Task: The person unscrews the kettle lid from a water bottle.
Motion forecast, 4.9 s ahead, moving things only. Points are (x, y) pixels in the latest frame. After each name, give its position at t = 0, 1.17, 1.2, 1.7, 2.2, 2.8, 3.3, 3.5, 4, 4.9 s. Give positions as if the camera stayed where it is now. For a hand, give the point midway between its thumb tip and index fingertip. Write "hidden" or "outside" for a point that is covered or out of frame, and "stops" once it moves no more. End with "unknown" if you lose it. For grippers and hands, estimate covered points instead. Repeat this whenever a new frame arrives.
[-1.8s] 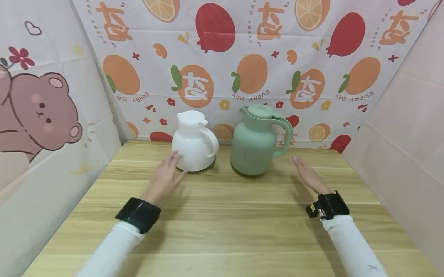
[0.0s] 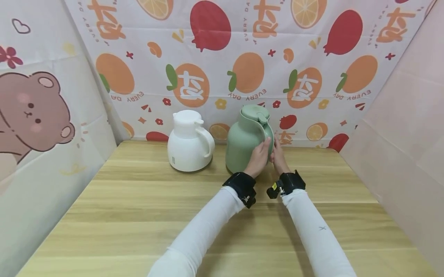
green kettle body: (247, 143) (237, 156) (237, 156) (233, 163) (229, 168) (225, 176) (223, 181) (222, 183) (220, 188) (220, 192)
green kettle lid with gray stopper: (255, 112) (244, 122) (244, 122) (239, 128) (233, 135) (230, 141) (227, 146) (227, 147) (226, 151) (226, 153)
left hand: (260, 143) (239, 162) (239, 162) (231, 172) (224, 182) (220, 192) (217, 203) (217, 205) (216, 212) (210, 201)
right hand: (260, 135) (249, 148) (249, 148) (245, 155) (240, 163) (237, 170) (235, 176) (234, 177) (234, 182) (236, 184)

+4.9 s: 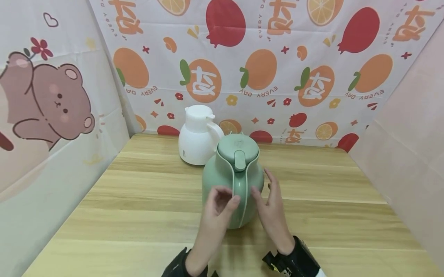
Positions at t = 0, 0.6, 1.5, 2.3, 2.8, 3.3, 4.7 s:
left hand: (223, 193) (239, 156) (240, 155) (244, 152) (247, 148) (249, 143) (239, 145)
right hand: (247, 178) (215, 201) (220, 194) stops

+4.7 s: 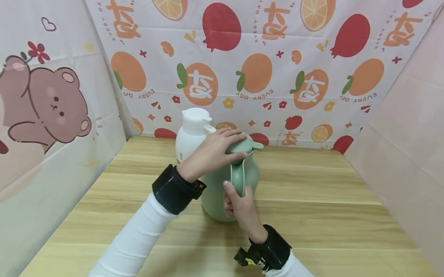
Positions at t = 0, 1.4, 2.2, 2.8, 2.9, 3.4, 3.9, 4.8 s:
left hand: (235, 146) (230, 149) (230, 146) (228, 148) (229, 149) (235, 149) (222, 148) (235, 149)

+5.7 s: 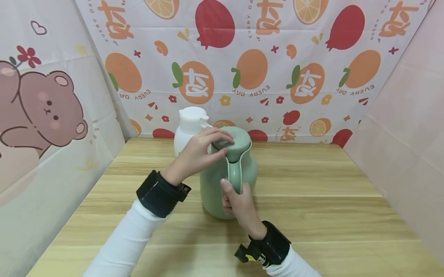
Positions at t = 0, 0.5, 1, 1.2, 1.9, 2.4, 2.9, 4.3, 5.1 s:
left hand: (219, 147) (228, 146) (229, 146) (222, 144) (222, 146) (229, 147) (211, 137) (223, 146) (240, 141)

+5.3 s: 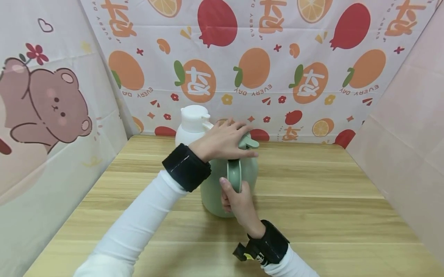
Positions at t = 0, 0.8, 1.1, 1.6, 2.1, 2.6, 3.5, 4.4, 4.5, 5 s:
green kettle body: (229, 178) (230, 178) (230, 178) (230, 177) (230, 176) (229, 175) (227, 173) (245, 174) (249, 175) (271, 174)
green kettle lid with gray stopper: (234, 138) (235, 138) (234, 136) (231, 129) (216, 121) (189, 128) (181, 163) (200, 175) (204, 174) (225, 176)
left hand: (243, 141) (242, 140) (241, 137) (236, 124) (209, 101) (166, 108) (158, 153) (179, 165) (183, 165) (205, 167)

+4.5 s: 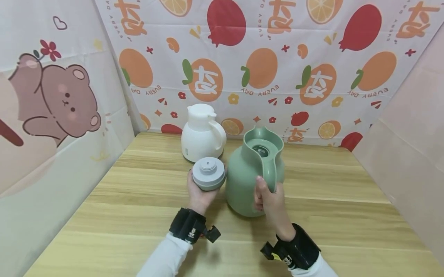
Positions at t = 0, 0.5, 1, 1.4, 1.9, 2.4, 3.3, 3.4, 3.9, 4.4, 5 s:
green kettle body: (255, 175) (277, 175) (299, 174) (314, 174) (328, 175) (336, 173) (341, 174) stops
green kettle lid with gray stopper: (209, 173) (230, 175) (254, 182) (267, 185) (278, 190) (287, 195) (294, 196) (294, 197) (292, 198) (293, 201) (292, 202)
left hand: (189, 163) (210, 166) (233, 173) (246, 175) (256, 180) (264, 186) (267, 184) (266, 186) (266, 187) (263, 198) (262, 200)
right hand: (250, 188) (276, 188) (302, 186) (318, 185) (335, 184) (345, 183) (348, 182) (348, 182) (348, 182) (348, 183) (348, 179)

